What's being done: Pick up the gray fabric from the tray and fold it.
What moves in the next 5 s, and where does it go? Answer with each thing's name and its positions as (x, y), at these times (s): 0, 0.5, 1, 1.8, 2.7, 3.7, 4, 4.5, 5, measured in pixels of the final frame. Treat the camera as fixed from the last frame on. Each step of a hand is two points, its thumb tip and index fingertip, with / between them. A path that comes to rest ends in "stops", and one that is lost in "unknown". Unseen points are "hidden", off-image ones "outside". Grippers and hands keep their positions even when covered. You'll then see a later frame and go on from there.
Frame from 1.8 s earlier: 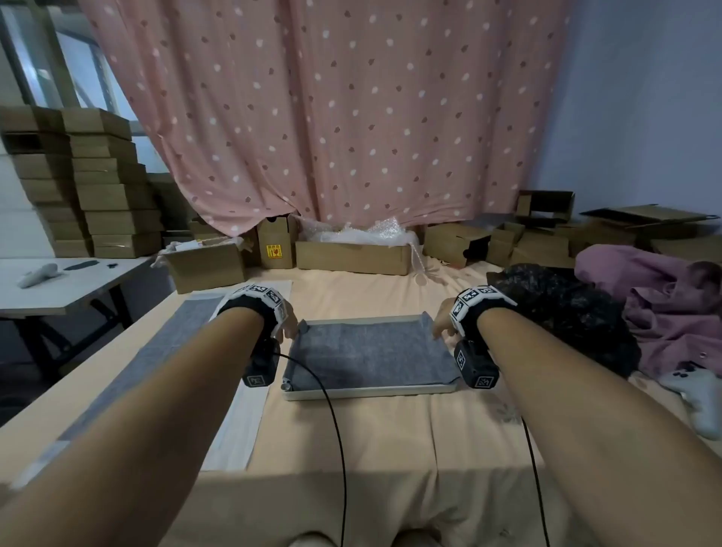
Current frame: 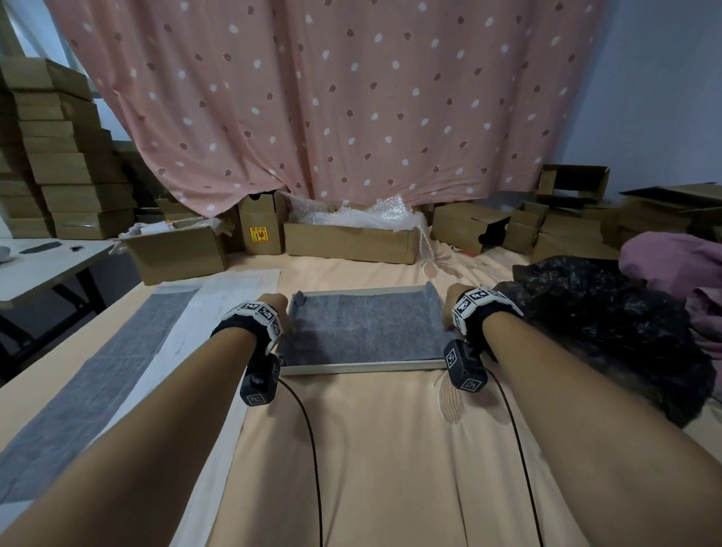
gray and white fabric pad: hidden (368, 327) (365, 327) (366, 325) (376, 330) (390, 446) (390, 447) (393, 452) (369, 459)

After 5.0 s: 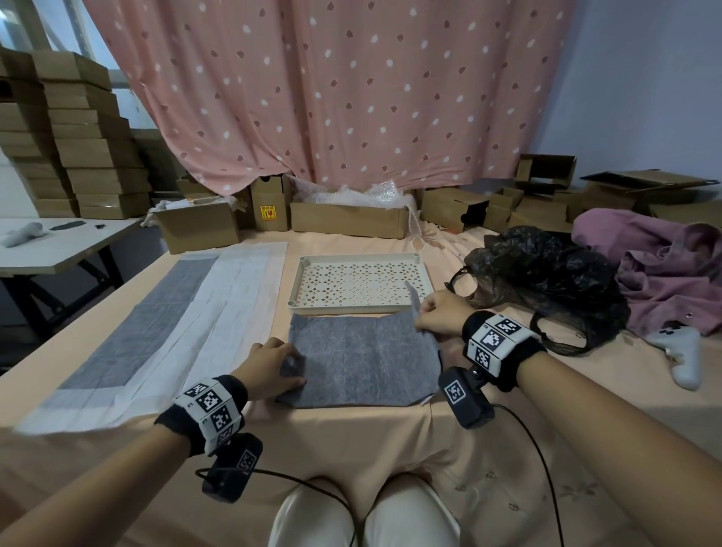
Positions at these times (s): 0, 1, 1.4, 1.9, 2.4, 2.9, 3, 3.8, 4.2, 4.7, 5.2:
gray and white fabric pad: (363, 359) (350, 333) (335, 340) (332, 358) (357, 353) (344, 356) (343, 356) (335, 356) (356, 350) (381, 359) (370, 355)
left hand: (304, 379)/(301, 355) (266, 361)/(285, 353) (264, 358)/(284, 351) (277, 354)/(292, 348) (303, 351)/(319, 346) (306, 354)/(300, 341) (303, 353)/(297, 339) (308, 366)/(306, 347) (325, 361)/(322, 340) (357, 370)/(364, 356) (351, 384)/(379, 369)
right hand: (416, 329)/(423, 328) (292, 351)/(300, 343) (280, 359)/(297, 362) (367, 357)/(376, 354) (385, 350)/(395, 343) (372, 354)/(380, 348) (363, 355)/(375, 345) (343, 351)/(359, 346) (366, 346)/(382, 334) (391, 358)/(405, 338) (362, 329)/(376, 336)

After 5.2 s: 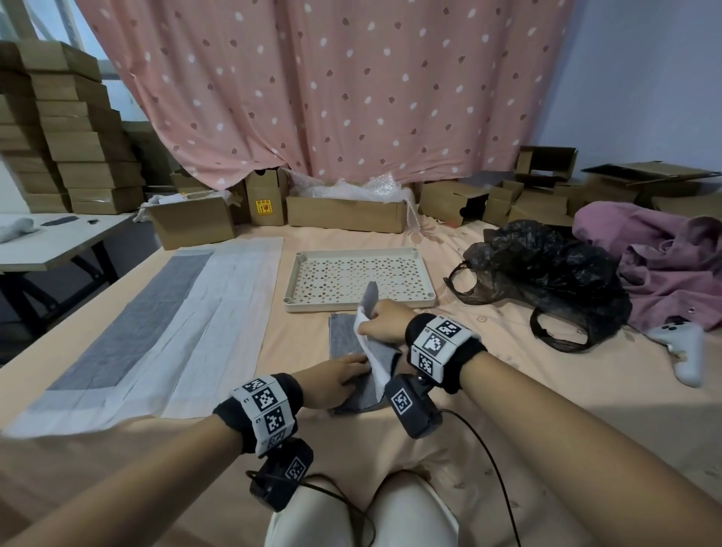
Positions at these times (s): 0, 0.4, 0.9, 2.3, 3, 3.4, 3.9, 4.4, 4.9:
gray and white fabric pad: (368, 353) (347, 352) (349, 361) (353, 364) (351, 366) (352, 368) (353, 369) (359, 366) (351, 363)
left hand: (349, 384)/(377, 367) (342, 384)/(354, 385) (317, 360)/(336, 344) (358, 398)/(354, 359) (330, 375)/(344, 362) (326, 372)/(343, 370) (332, 373)/(345, 368) (334, 357)/(341, 355) (332, 375)/(333, 370)
right hand: (359, 327)/(374, 334) (342, 342)/(356, 339) (345, 349)/(356, 347) (353, 369)/(350, 333) (382, 368)/(353, 364) (378, 362)/(352, 373) (375, 361)/(352, 374) (381, 336)/(360, 332) (376, 358)/(370, 350)

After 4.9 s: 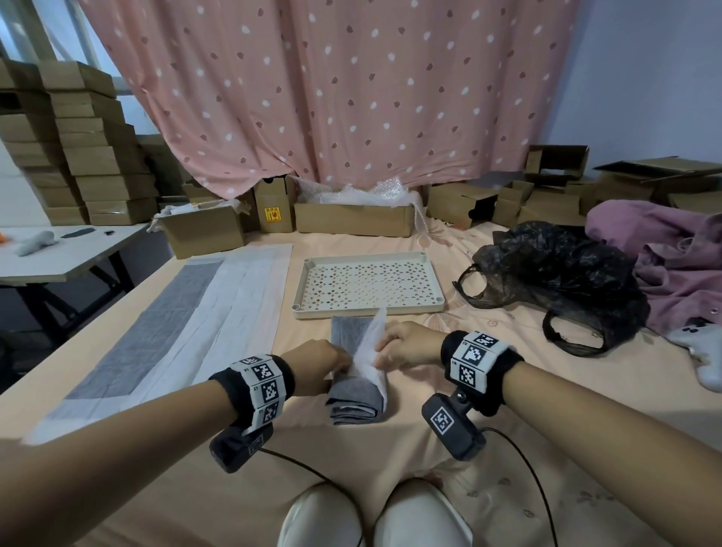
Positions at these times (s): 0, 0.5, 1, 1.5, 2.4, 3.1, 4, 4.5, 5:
gray and white fabric pad: (359, 370) (357, 371) (353, 367) (352, 370) (354, 339) (357, 349) (359, 352) (357, 350) (354, 345)
left hand: (340, 382)/(341, 377) (350, 377)/(366, 370) (344, 370)/(358, 362) (339, 411)/(357, 383) (349, 325)/(339, 337) (345, 347)/(354, 335) (342, 362)/(354, 336) (349, 349)/(336, 331) (349, 344)/(344, 328)
right hand: (384, 365)/(378, 357) (406, 385)/(371, 373) (378, 399)/(361, 373) (379, 389)/(373, 388) (373, 321)/(370, 337) (371, 338)/(378, 344) (369, 361)/(380, 347) (370, 346)/(374, 330) (367, 349)/(371, 341)

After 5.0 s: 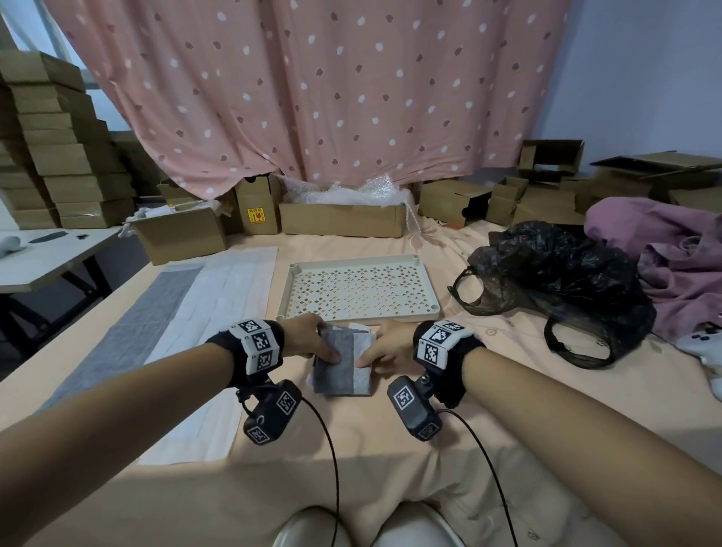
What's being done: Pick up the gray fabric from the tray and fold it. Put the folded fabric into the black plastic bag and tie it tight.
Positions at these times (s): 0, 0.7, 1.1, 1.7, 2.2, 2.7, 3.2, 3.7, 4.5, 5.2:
gray and white fabric pad: (343, 361) (456, 315) (541, 325) (528, 336) (531, 297) (510, 277) (498, 278) (499, 278) (516, 315) hidden
black plastic bag: (562, 283) (562, 283) (562, 283) (572, 276) (572, 256) (543, 253) (529, 263) (536, 266) (510, 290) (499, 311)
left hand: (338, 361)/(333, 341) (434, 303)/(429, 302) (477, 313)/(478, 307) (503, 271)/(507, 268) (505, 217)/(514, 215) (465, 237)/(474, 236) (467, 254)/(478, 255) (475, 230)/(491, 229) (434, 303)/(440, 306) (397, 323)/(415, 337)
right hand: (358, 365)/(362, 356) (456, 313)/(449, 305) (539, 321)/(531, 312) (526, 327)/(513, 322) (533, 287)/(524, 289) (539, 291)/(525, 294) (520, 270)/(517, 282) (508, 277)/(513, 274) (534, 343)/(536, 349) (621, 396)/(563, 320)

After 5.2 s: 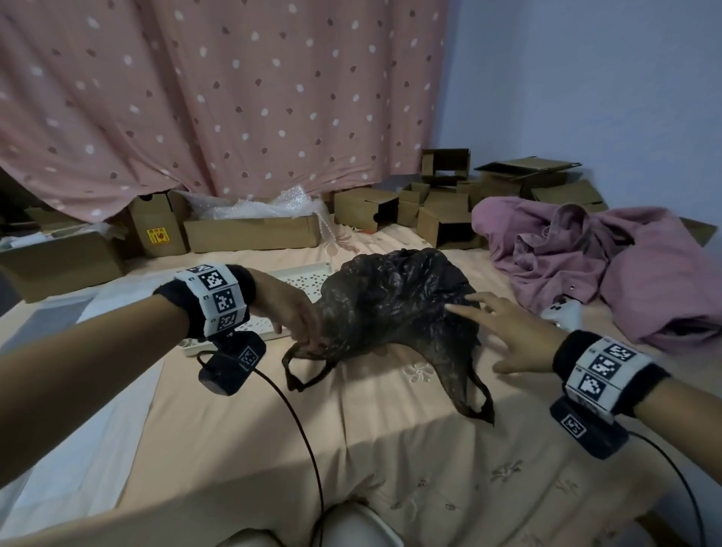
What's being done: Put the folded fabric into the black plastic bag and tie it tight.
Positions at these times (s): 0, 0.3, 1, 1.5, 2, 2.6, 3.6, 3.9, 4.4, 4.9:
black plastic bag: (393, 307) (390, 308) (388, 310) (396, 285) (388, 279) (388, 310) (382, 308) (379, 309) stops
left hand: (297, 330)/(315, 342) (280, 339)/(330, 303) (338, 380)/(354, 380) (359, 249)/(369, 257) (359, 199)/(355, 202) (388, 263)/(395, 259) (371, 258)/(373, 252) (349, 232)/(355, 242) (375, 257)/(363, 244) (365, 251)/(364, 243)
right hand: (495, 366)/(446, 308) (493, 372)/(422, 335) (445, 364)/(430, 364) (438, 242)/(435, 250) (434, 213)/(435, 206) (394, 246)/(380, 245) (401, 213)/(392, 203) (379, 222)/(382, 216) (377, 239)/(370, 225) (369, 269)/(359, 245)

